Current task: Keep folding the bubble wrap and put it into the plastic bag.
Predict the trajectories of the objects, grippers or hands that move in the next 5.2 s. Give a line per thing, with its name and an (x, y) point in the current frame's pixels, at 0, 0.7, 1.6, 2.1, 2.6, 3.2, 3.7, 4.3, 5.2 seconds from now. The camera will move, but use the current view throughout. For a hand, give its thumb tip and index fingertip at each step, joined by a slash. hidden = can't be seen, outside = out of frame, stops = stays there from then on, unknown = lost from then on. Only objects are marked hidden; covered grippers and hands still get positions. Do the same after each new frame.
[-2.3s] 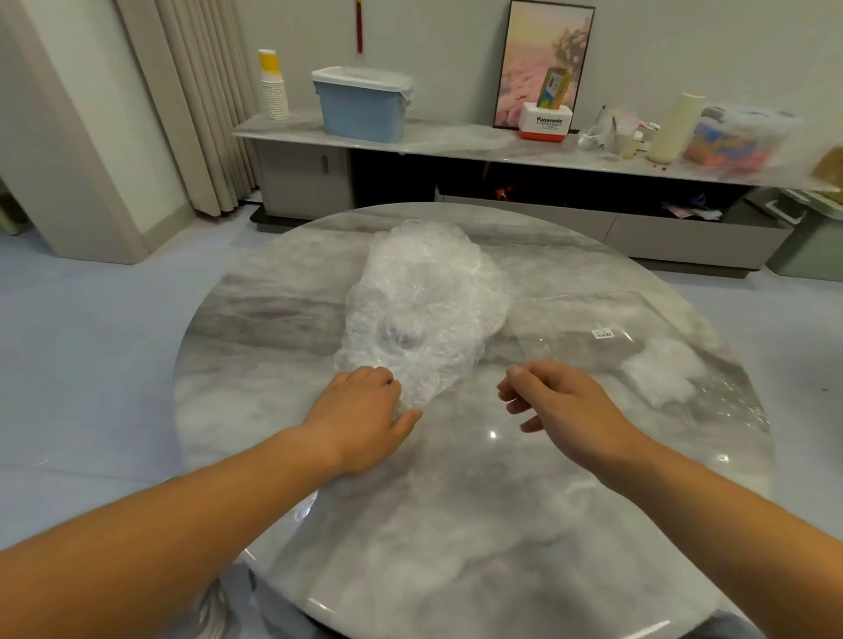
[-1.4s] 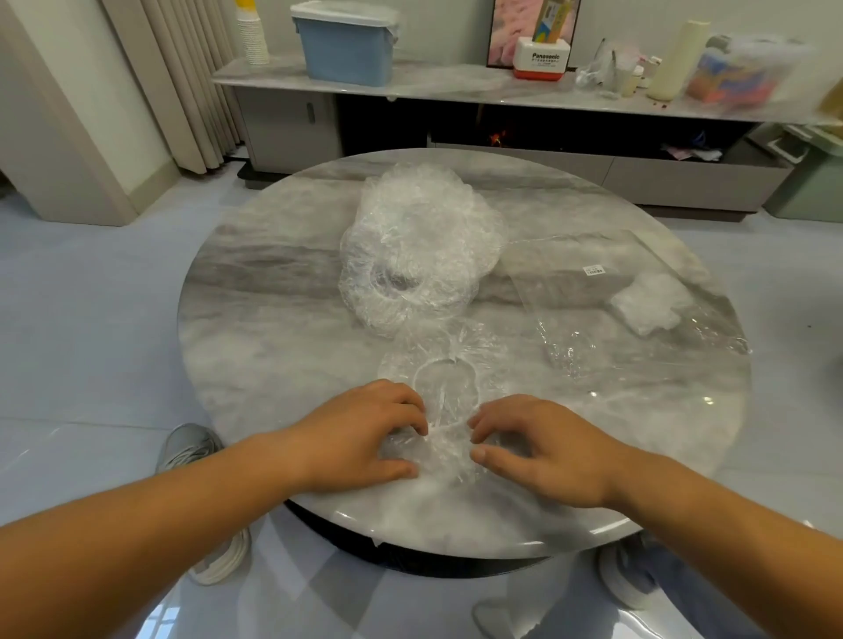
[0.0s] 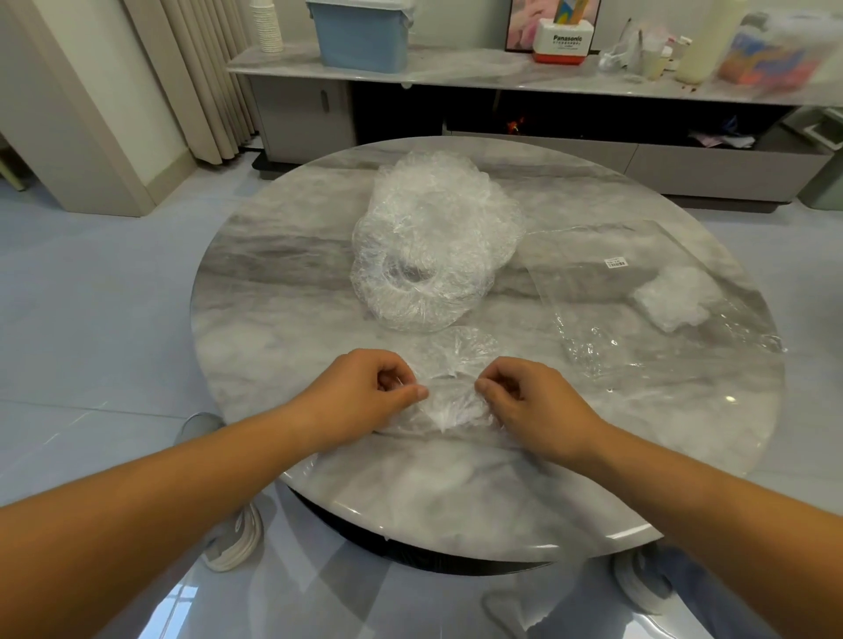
clear crinkled plastic wrap: (445, 385) (435, 381) (441, 385) (428, 407) (423, 408) (420, 410) (409, 409) (428, 409) (454, 410)
left hand: (428, 388)/(414, 393) (424, 380)/(390, 328) (433, 390)/(408, 348) (442, 343)/(418, 357) (404, 380)/(385, 380) (408, 393)/(378, 394) (403, 402)/(385, 393) (431, 368)/(430, 386) (442, 392)/(448, 377)
right hand: (476, 381)/(480, 398) (451, 396)/(476, 358) (452, 343)/(461, 341) (450, 446)/(453, 422) (460, 472)/(445, 431) (462, 472)/(443, 416) (424, 442)/(420, 414) (431, 467)/(415, 433) (480, 463)/(467, 437)

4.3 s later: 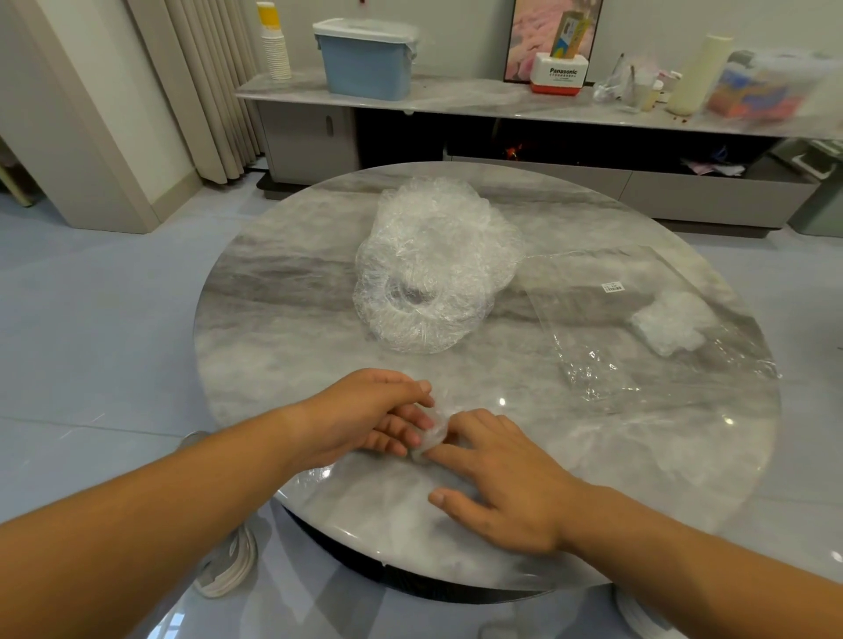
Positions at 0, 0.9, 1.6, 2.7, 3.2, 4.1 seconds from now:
clear crinkled plastic wrap: (429, 432) (455, 433) (472, 432) (484, 436) (457, 449) (482, 424)
left hand: (432, 391)/(431, 409) (443, 416)/(449, 400) (473, 422)/(465, 406) (475, 424)/(469, 410) (449, 428)/(463, 414) (472, 413)/(471, 380)
right hand: (432, 492)/(417, 456) (481, 488)/(468, 460) (509, 433)/(505, 420) (536, 387)/(505, 397) (493, 469)/(473, 445) (518, 394)/(488, 426)

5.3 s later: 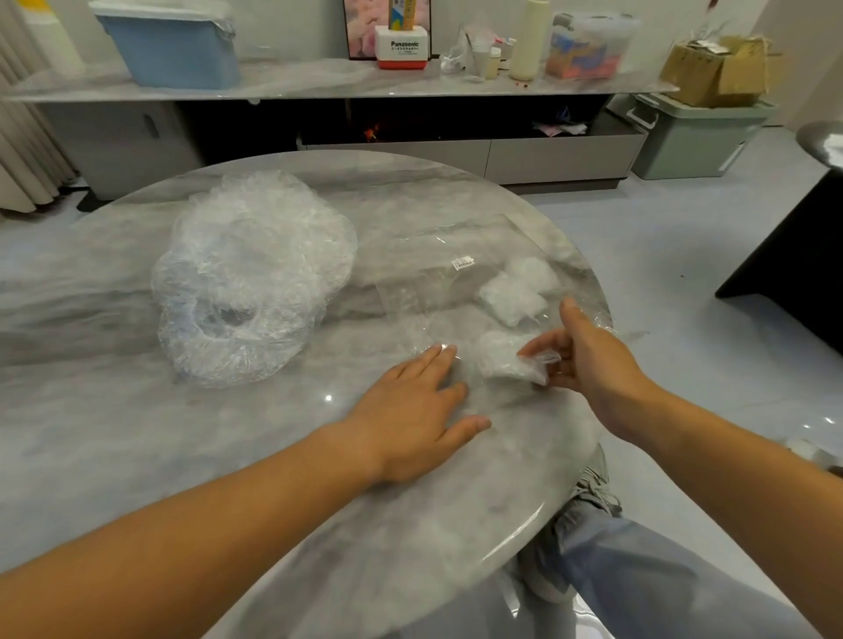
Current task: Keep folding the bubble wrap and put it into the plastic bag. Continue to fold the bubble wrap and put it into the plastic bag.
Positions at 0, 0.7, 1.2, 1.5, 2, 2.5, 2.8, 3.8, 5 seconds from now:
clear crinkled plastic wrap: (511, 357) (490, 329) (471, 312) (462, 306) (474, 316) (478, 312) (462, 306) (449, 312) (449, 312)
clear crinkled plastic wrap: hidden hidden hidden hidden hidden hidden hidden (213, 328) (221, 468)
clear plastic bag with label: (485, 303) (483, 306) (472, 300) (465, 298) (466, 303) (468, 303) (465, 305) (454, 309) (454, 309)
left hand: (484, 418)/(470, 383) (486, 427)/(465, 350) (489, 439)/(472, 357) (485, 437)/(470, 357) (471, 445)/(459, 360) (473, 446)/(461, 362) (473, 448)/(461, 364) (236, 414)/(225, 397) (209, 562)/(212, 555)
right hand: (561, 298)/(520, 360) (541, 282)/(492, 334) (531, 260)/(473, 314) (519, 256)/(475, 293) (517, 273)/(487, 303) (528, 285)/(509, 322) (533, 270)/(495, 323) (287, 372)/(321, 400) (254, 586)/(271, 568)

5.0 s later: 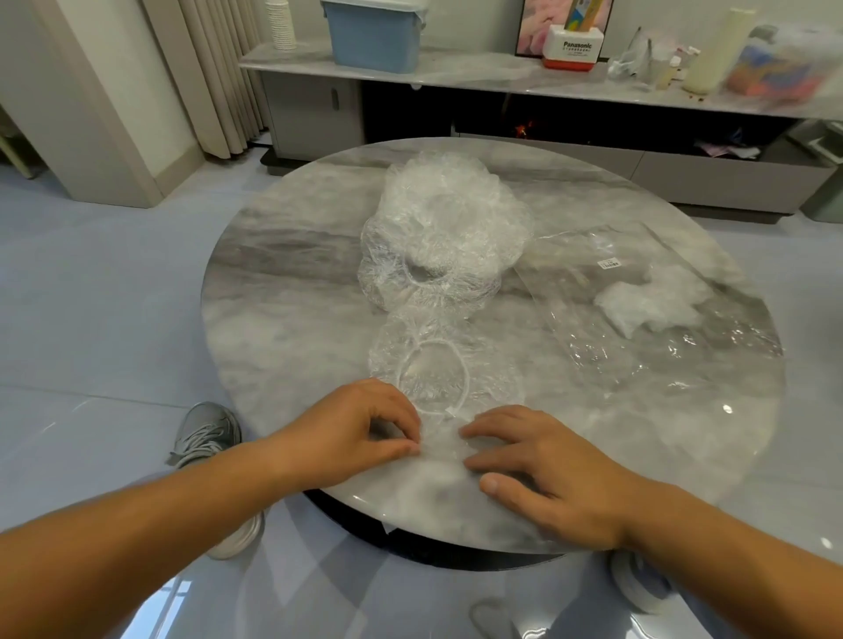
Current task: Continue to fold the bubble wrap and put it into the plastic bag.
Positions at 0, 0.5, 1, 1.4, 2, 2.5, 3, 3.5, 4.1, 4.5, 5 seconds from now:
clear crinkled plastic wrap: (439, 382) (449, 400) (445, 390) (450, 387) (464, 390) (457, 396) (458, 407) (435, 431) (426, 429) (415, 425) (456, 418)
left hand: (418, 450)/(420, 446) (432, 426)/(421, 403) (428, 384)/(400, 336) (434, 389)/(402, 337) (434, 398)/(426, 334) (432, 393)/(413, 316) (437, 393)/(425, 324) (441, 404)/(428, 374) (415, 404)/(387, 402) (411, 392)/(387, 395) (435, 404)/(431, 400)
right hand: (478, 470)/(460, 471) (480, 420)/(472, 430) (472, 402)/(470, 384) (476, 380)/(483, 356) (482, 314)/(474, 340) (489, 312)/(469, 347) (490, 318)/(463, 350) (465, 488)/(441, 444) (457, 462)/(442, 414) (434, 479)/(419, 446) (453, 495)/(436, 438)

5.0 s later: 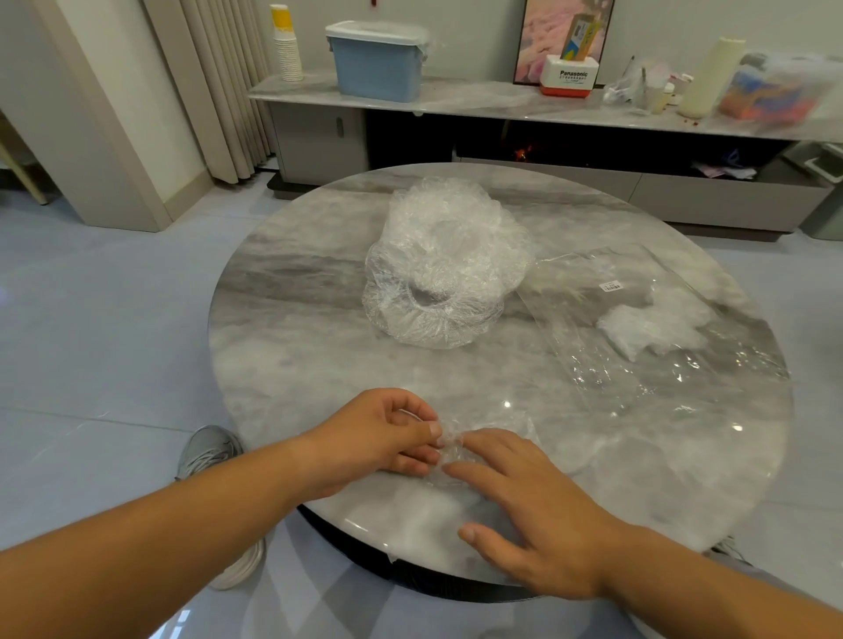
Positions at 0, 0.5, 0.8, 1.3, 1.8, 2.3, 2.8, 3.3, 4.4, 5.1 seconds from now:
clear crinkled plastic wrap: (461, 445) (458, 450) (464, 447) (477, 447) (491, 427) (471, 458) (455, 467) (476, 429) (678, 372) (669, 366)
clear plastic bag with label: (640, 328) (640, 328) (640, 328) (640, 328) (640, 328) (640, 328) (640, 328) (640, 328) (648, 331) (660, 331)
left hand: (440, 431)/(436, 427) (438, 436)/(451, 413) (479, 436)/(456, 402) (469, 436)/(461, 421) (481, 410)/(479, 389) (468, 432)/(470, 416) (489, 425)/(474, 433) (475, 421)/(470, 389) (681, 442)/(647, 433) (672, 444)/(635, 367)
right hand: (458, 526)/(441, 466) (476, 515)/(465, 475) (488, 523)/(469, 487) (531, 430)/(522, 436) (562, 388)/(517, 407) (521, 459)/(495, 435) (486, 556)/(468, 457) (521, 429)/(495, 419) (757, 338)/(701, 374) (756, 337)/(682, 374)

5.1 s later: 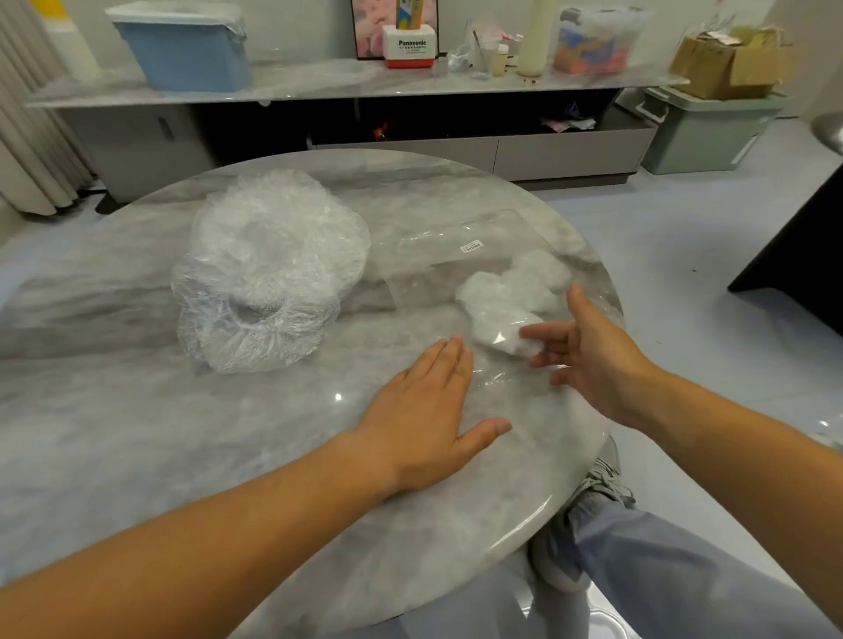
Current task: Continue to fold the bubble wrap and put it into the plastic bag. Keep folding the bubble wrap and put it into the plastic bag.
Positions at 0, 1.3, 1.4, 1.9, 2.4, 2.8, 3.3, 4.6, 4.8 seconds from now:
clear crinkled plastic wrap: (507, 331) (498, 309) stops
clear crinkled plastic wrap: hidden hidden (240, 314) (231, 356) (230, 443) (231, 443) (242, 451) (278, 441) (288, 447)
left hand: (503, 418)/(469, 342) (446, 418)/(432, 362) (381, 381)/(363, 354) (277, 460)/(266, 445) (222, 562)/(257, 530) (217, 570)/(254, 505) (240, 492)/(229, 458) (270, 438)/(232, 376) (273, 445)/(240, 381)
right hand: (569, 287)/(518, 337) (513, 299)/(498, 338) (464, 306)/(447, 348) (265, 416)/(266, 423) (300, 530)/(320, 530) (287, 524)/(302, 513) (285, 455)/(289, 444) (292, 410)/(315, 356) (295, 397)/(315, 368)

